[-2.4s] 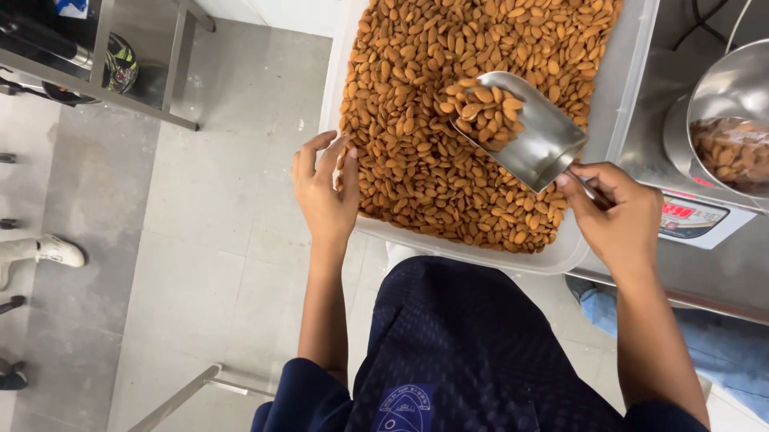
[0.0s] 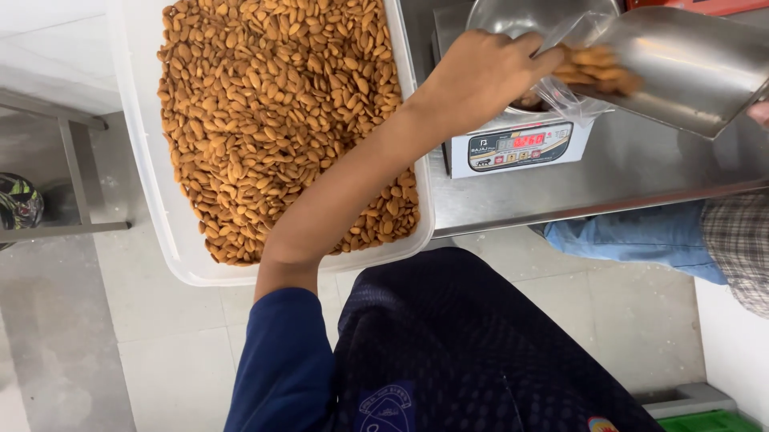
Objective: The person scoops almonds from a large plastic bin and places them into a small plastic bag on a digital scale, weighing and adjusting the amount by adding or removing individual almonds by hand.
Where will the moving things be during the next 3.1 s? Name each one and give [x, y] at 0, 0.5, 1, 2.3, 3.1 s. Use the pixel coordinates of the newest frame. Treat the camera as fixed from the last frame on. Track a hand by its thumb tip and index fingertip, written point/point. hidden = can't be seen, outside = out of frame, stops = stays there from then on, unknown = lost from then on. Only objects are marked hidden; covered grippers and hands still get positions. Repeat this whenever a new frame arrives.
metal scoop: hidden hidden [584, 143] [328, 145] [357, 147]
clear plastic bag of almonds: [562, 74] [565, 70] [588, 57] stops
left hand: [528, 81]/[544, 53] [529, 84]/[548, 47] [358, 119]/[370, 76] [206, 227]/[198, 222] [215, 222]/[209, 218]

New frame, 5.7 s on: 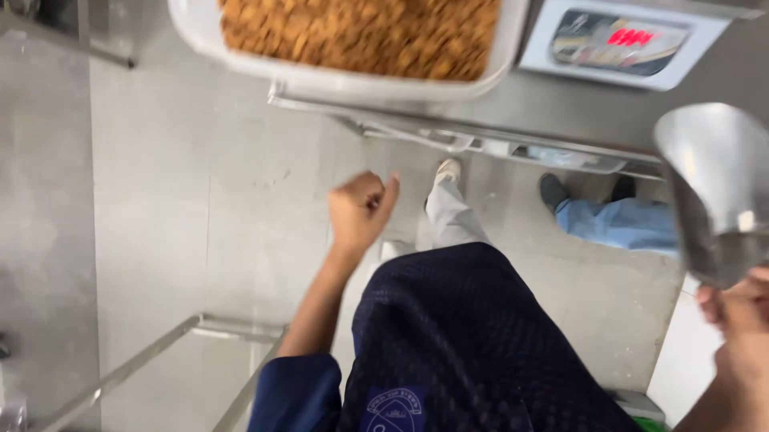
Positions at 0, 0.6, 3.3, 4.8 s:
metal scoop: [719, 198] [483, 263] [484, 185] outside
left hand: [396, 180]/[379, 201] [371, 310]/[357, 307] [326, 251]/[326, 249] outside
right hand: [711, 292]/[722, 283] [488, 305]/[491, 300] [497, 204]/[506, 205] outside

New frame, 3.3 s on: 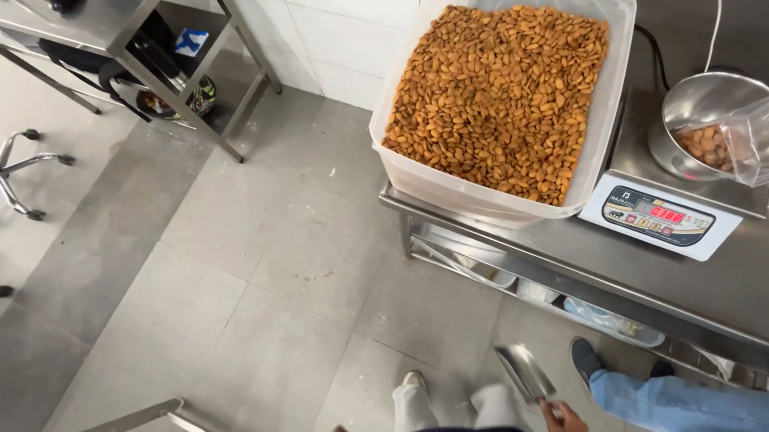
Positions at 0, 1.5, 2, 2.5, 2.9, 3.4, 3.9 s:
metal scoop: [526, 374] [518, 149] [501, 119] [464, 108] [466, 132] [460, 157] [464, 163]
left hand: [347, 392]/[347, 390] [368, 107]/[366, 84] [351, 130]/[346, 114] [352, 125]/[346, 106] [349, 121]/[343, 107] [338, 106]/[332, 80] [311, 90]/[263, 38]
right hand: [540, 400]/[548, 405] [552, 190]/[570, 183] [527, 148]/[551, 144] [490, 128]/[506, 131] [495, 147]/[511, 142] [484, 175]/[502, 175] [487, 180]/[504, 177]

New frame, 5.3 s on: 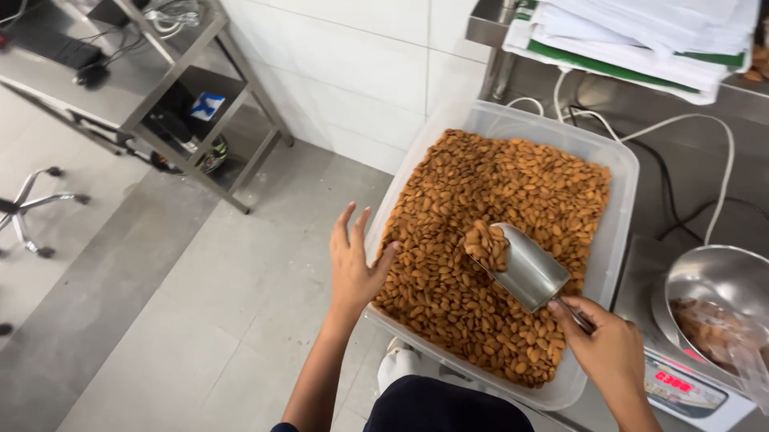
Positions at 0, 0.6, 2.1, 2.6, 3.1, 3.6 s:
metal scoop: [524, 268] [546, 254] outside outside outside outside
clear plastic bag of almonds: [723, 336] [723, 336] outside outside outside [767, 334]
left hand: [395, 244]/[367, 209] [396, 239]/[375, 203] outside outside outside [451, 426]/[439, 424]
right hand: [553, 307]/[565, 303] [567, 305]/[576, 300] outside outside outside outside

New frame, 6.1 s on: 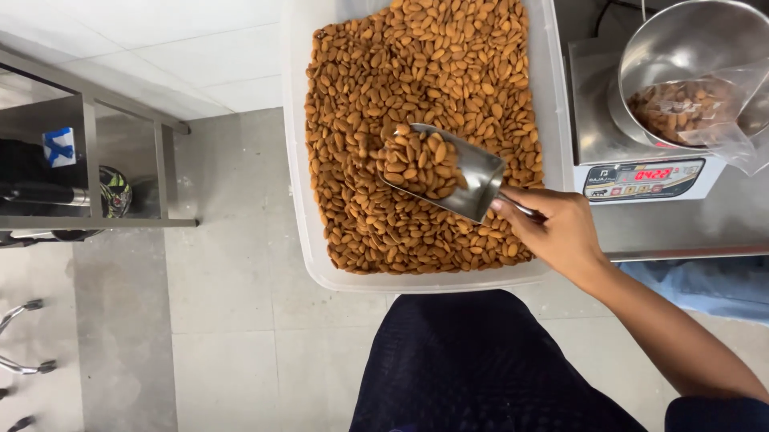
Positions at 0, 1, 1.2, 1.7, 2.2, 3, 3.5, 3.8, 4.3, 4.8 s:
metal scoop: [447, 173] [564, 169] [671, 161] outside outside outside [768, 148] [713, 161] [613, 185] [595, 219]
clear plastic bag of almonds: [697, 113] [697, 113] [697, 113] outside [751, 103] [751, 110] [729, 105] stops
right hand: [498, 206]/[503, 188] [611, 222]/[622, 207] [718, 234]/[729, 221] outside outside outside unknown

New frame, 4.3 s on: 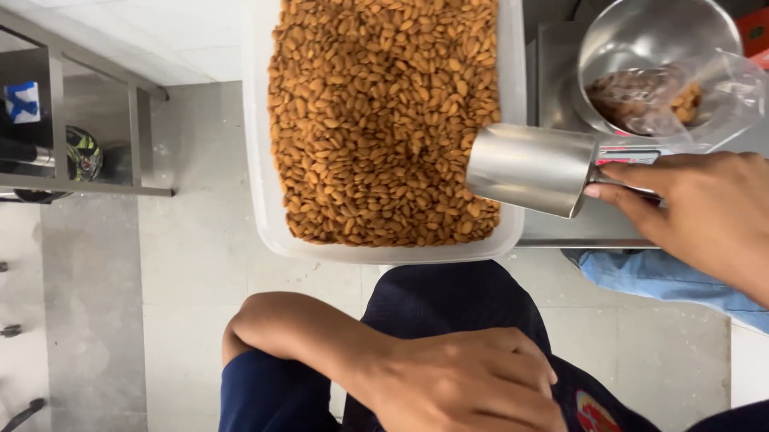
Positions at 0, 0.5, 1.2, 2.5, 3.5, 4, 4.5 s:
metal scoop: [535, 170] [523, 205] [459, 193] [506, 162] [487, 175] [487, 168] [484, 161]
left hand: outside [351, 200]/[347, 189] [345, 208]/[336, 197] [364, 131]/[361, 132] [417, 30]/[414, 30] unknown
right hand: [597, 190]/[616, 172] [554, 216]/[586, 225] [477, 214]/[491, 205] [545, 206]/[558, 195] [531, 213]/[540, 194] [529, 210]/[535, 191] [523, 206]/[532, 191]

